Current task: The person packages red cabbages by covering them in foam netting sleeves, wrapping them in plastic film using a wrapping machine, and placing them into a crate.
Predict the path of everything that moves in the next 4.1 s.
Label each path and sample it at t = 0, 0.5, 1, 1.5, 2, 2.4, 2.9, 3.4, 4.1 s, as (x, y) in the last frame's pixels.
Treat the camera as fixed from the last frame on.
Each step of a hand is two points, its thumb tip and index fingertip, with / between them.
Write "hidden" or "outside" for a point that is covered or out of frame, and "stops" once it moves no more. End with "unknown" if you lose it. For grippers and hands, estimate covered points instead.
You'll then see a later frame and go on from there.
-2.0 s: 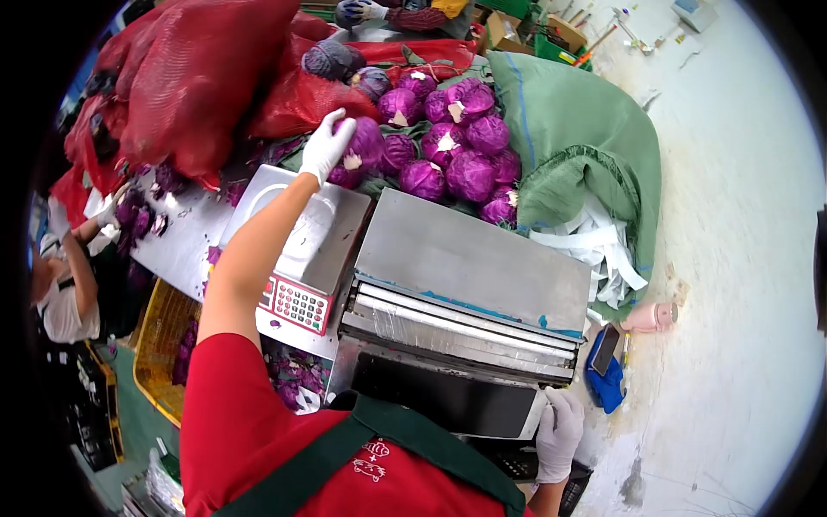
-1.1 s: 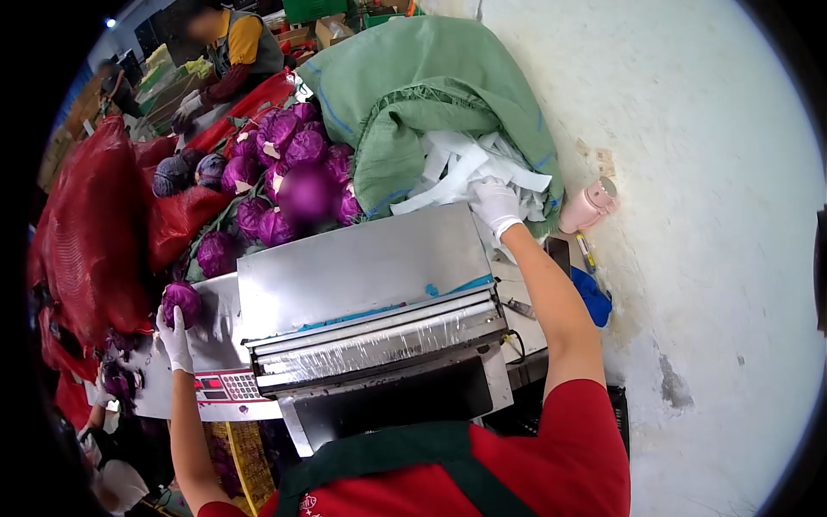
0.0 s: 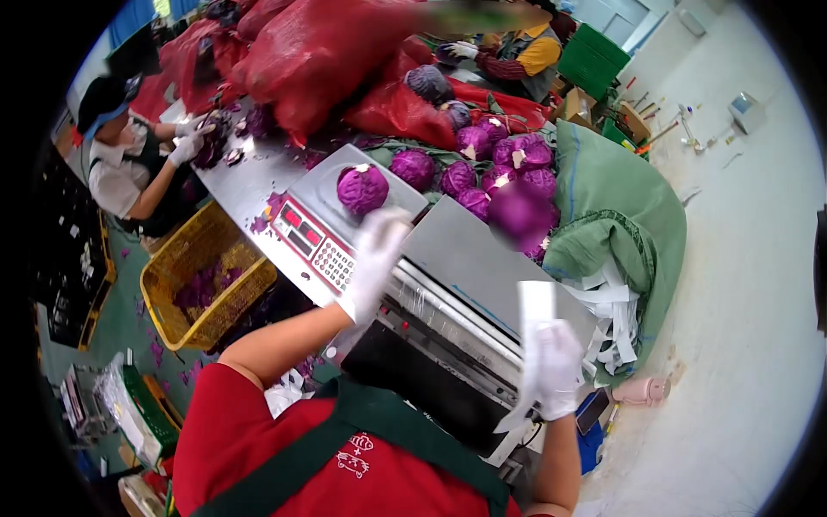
red cabbage: (362, 189) (362, 189) (362, 189) (362, 189) (370, 207) (323, 249) (366, 358) (526, 350) (528, 302)
white foam net sleeve: (534, 349) (481, 394) (451, 411) (366, 261) (372, 198) (328, 259) (371, 355) (518, 337) (523, 306)
left hand: (409, 236)/(397, 210) (464, 331)/(460, 317) (412, 312)/(407, 311) (333, 224)/(342, 234) (336, 188)/(333, 191) (314, 211)/(342, 225) (358, 281)/(388, 303) (488, 265)/(513, 278) (515, 266)/(521, 245)
right hand: (545, 326)/(542, 331) (481, 367)/(462, 363) (421, 331)/(424, 336) (367, 240)/(366, 238) (392, 176)/(395, 188) (358, 214)/(351, 222) (423, 335)/(403, 325) (567, 356)/(563, 310) (565, 294)/(560, 285)

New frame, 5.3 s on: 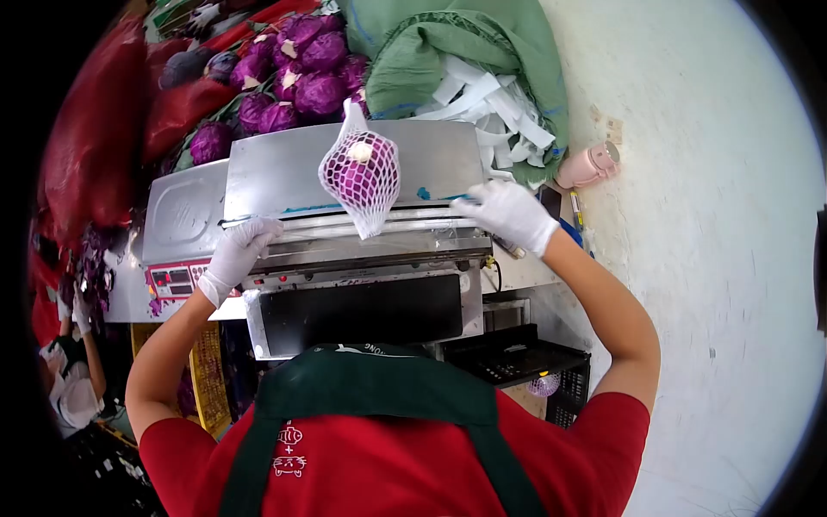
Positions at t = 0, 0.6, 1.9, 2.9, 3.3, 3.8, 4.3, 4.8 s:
red cabbage: (360, 169) (360, 169) (386, 337) (326, 435) (519, 430) (541, 397) (529, 424) hidden
white foam net sleeve: (360, 172) (360, 172) (387, 336) (324, 430) (517, 427) (540, 397) (529, 424) hidden
clear plastic film piece: (368, 238) (365, 126) (369, 341) (330, 430) (522, 432) (541, 397) (529, 424) hidden
left hand: (271, 238)/(276, 235) (313, 193)/(312, 117) (285, 327)/(301, 332) (356, 385)/(350, 385) (474, 372)/(478, 362) (447, 372)/(446, 369) (259, 287)/(254, 272) (227, 137)/(201, 114)
right hand: (475, 214)/(466, 208) (446, 133)/(430, 103) (458, 320)/(444, 336) (361, 392)/(352, 375) (543, 427)/(526, 409) (557, 405)/(545, 393) (518, 337)/(526, 326) (494, 309)/(484, 310)

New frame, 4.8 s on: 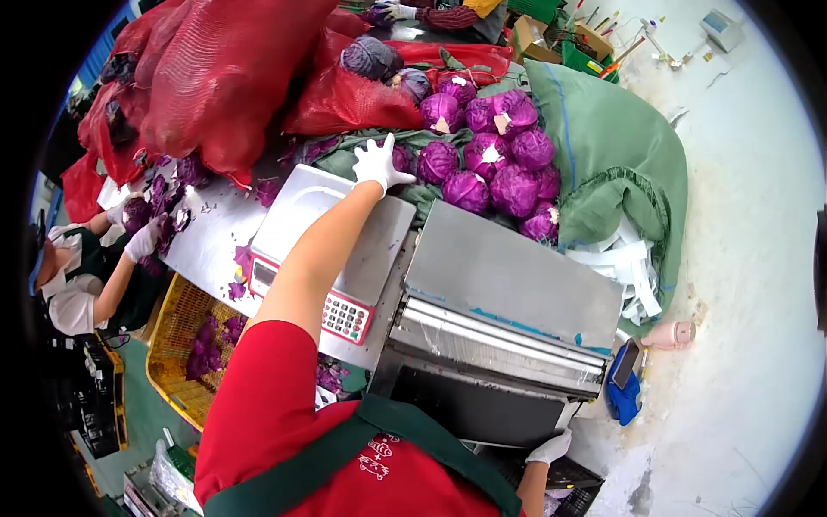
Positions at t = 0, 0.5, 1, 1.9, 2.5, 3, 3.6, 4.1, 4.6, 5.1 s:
red cabbage: (392, 158) (351, 161) (340, 225) (328, 218) (324, 219) (324, 219) (324, 219) (324, 219) (342, 239) (317, 348)
white foam net sleeve: hidden hidden hidden (704, 300) (549, 403) (493, 447) (412, 407) (320, 282) (334, 219) (319, 351)
left hand: (410, 176)/(389, 131) (335, 138)/(348, 144) (342, 204)/(316, 175) (302, 220)/(280, 200) (510, 403)/(497, 377) (453, 383)/(449, 379) (344, 318)/(336, 312) (284, 249)/(293, 244) (302, 233)/(300, 230) (263, 293)/(316, 299)
right hand: (569, 431)/(559, 429) (568, 427)/(558, 423) (600, 406)/(594, 402) (722, 299)/(721, 286) (553, 380)/(547, 379) (465, 401)/(450, 374) (369, 326)/(367, 327) (356, 281)/(366, 281) (352, 212)/(344, 211) (364, 331)/(342, 345)

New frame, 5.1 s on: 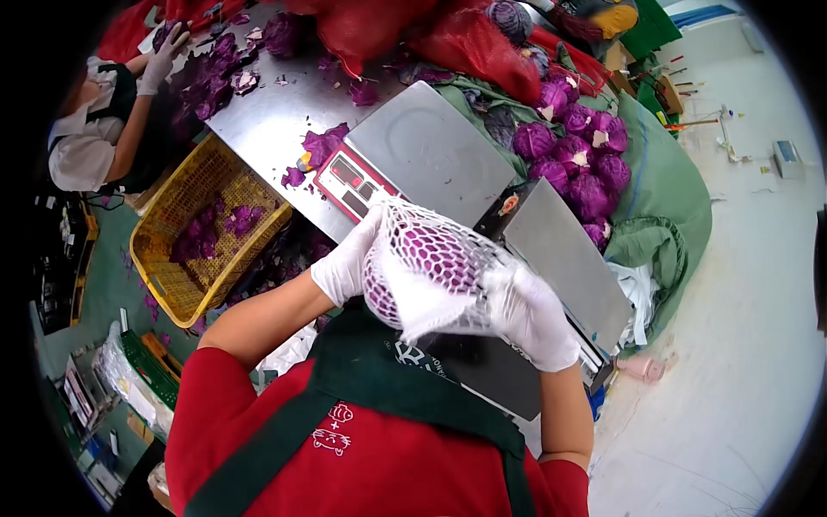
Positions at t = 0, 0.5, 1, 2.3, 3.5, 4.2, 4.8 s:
red cabbage: (420, 269) (496, 375) (601, 356) (601, 300) (545, 392) (526, 404) (477, 410)
white foam net sleeve: (424, 273) (493, 371) (601, 359) (598, 303) (544, 392) (525, 403) (476, 410)
clear plastic film piece: hidden hidden hidden (562, 339) (557, 372) (532, 410) (483, 414)
left hand: (376, 191)/(430, 220) (481, 317)/(511, 322) (621, 350)/(624, 331) (529, 301)/(547, 306) (569, 360)/(548, 377) (504, 377)/(501, 389) (484, 399)/(488, 404)
right hand: (520, 270)/(483, 276) (539, 353)/(517, 343) (634, 353)/(620, 335) (591, 364)/(589, 356) (572, 421)/(560, 383) (560, 427)/(548, 430) (497, 410)/(490, 401)

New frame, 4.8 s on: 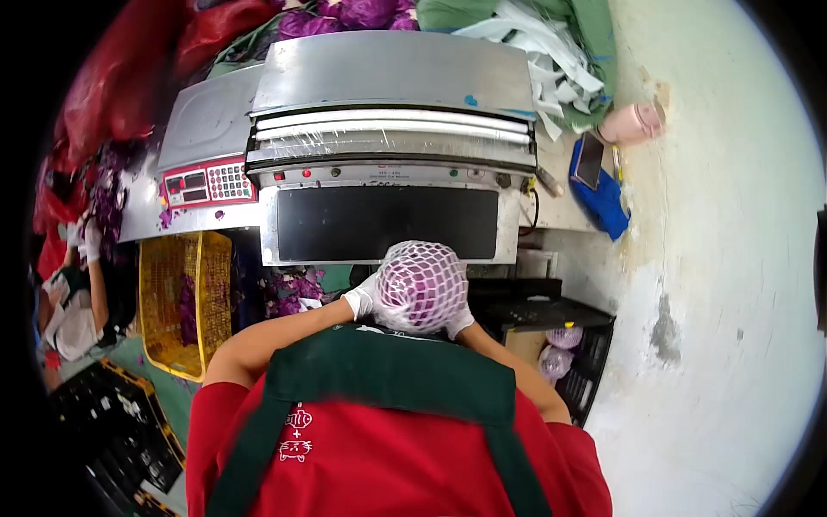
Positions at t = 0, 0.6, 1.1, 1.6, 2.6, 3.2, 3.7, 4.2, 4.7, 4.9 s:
red cabbage: (420, 286) (378, 343) (558, 407) (536, 386) hidden hidden hidden hidden hidden hidden
white foam net sleeve: (420, 286) (380, 341) (557, 407) (536, 385) hidden hidden hidden hidden hidden hidden
clear plastic film piece: (420, 286) (393, 345) (564, 411) (538, 386) hidden hidden hidden hidden hidden hidden
red cabbage: hidden hidden hidden hidden outside outside (204, 60) (185, 108) (189, 114) (184, 122)
left hand: (403, 266)/(419, 270) (436, 290)/(425, 297) (555, 338)/(554, 333) (517, 308)/(512, 306) outside outside (176, 50)/(199, 61) (175, 99)/(166, 100) (175, 116)/(157, 122) (165, 129)/(151, 137)
right hand: (440, 271)/(423, 266) (416, 326)/(404, 301) (570, 410)/(574, 395) (550, 394)/(546, 394) (532, 237)/(517, 238) (529, 241)/(517, 244) (527, 240)/(513, 239) (534, 221)/(529, 221) (557, 57)/(558, 50) (523, 25)/(525, 19)

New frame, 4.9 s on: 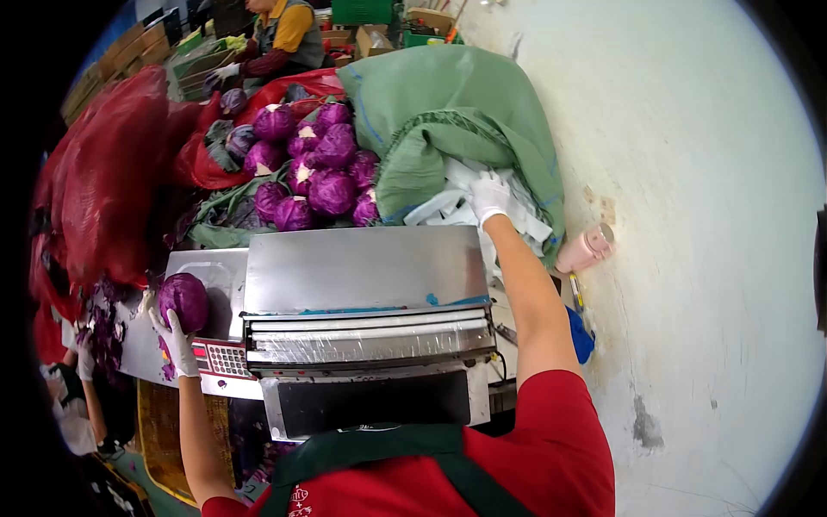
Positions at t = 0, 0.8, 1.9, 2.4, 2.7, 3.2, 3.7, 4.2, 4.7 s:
red cabbage: (182, 302) (185, 299) (186, 300) (186, 300) (186, 300) (186, 300) (182, 364) (206, 430) (313, 476)
white foam net sleeve: (481, 185) (414, 301) (355, 414) (245, 441) (207, 353) (188, 283) (178, 364) (199, 419) (308, 478)
left hand: (166, 308)/(152, 306) (181, 303)/(160, 310) (276, 403)/(260, 379) (192, 360)/(189, 351) (194, 359)/(208, 352) (162, 306)/(164, 313) (153, 350)/(175, 334) (164, 372)/(197, 366) (254, 458)/(283, 477)
right hand: (471, 192)/(472, 183) (446, 313)/(449, 315) (326, 379)/(331, 379) (192, 359)/(193, 344) (208, 298)/(205, 308) (203, 246)/(210, 251) (179, 316)/(179, 319) (184, 423)/(185, 403) (331, 414)/(303, 416)

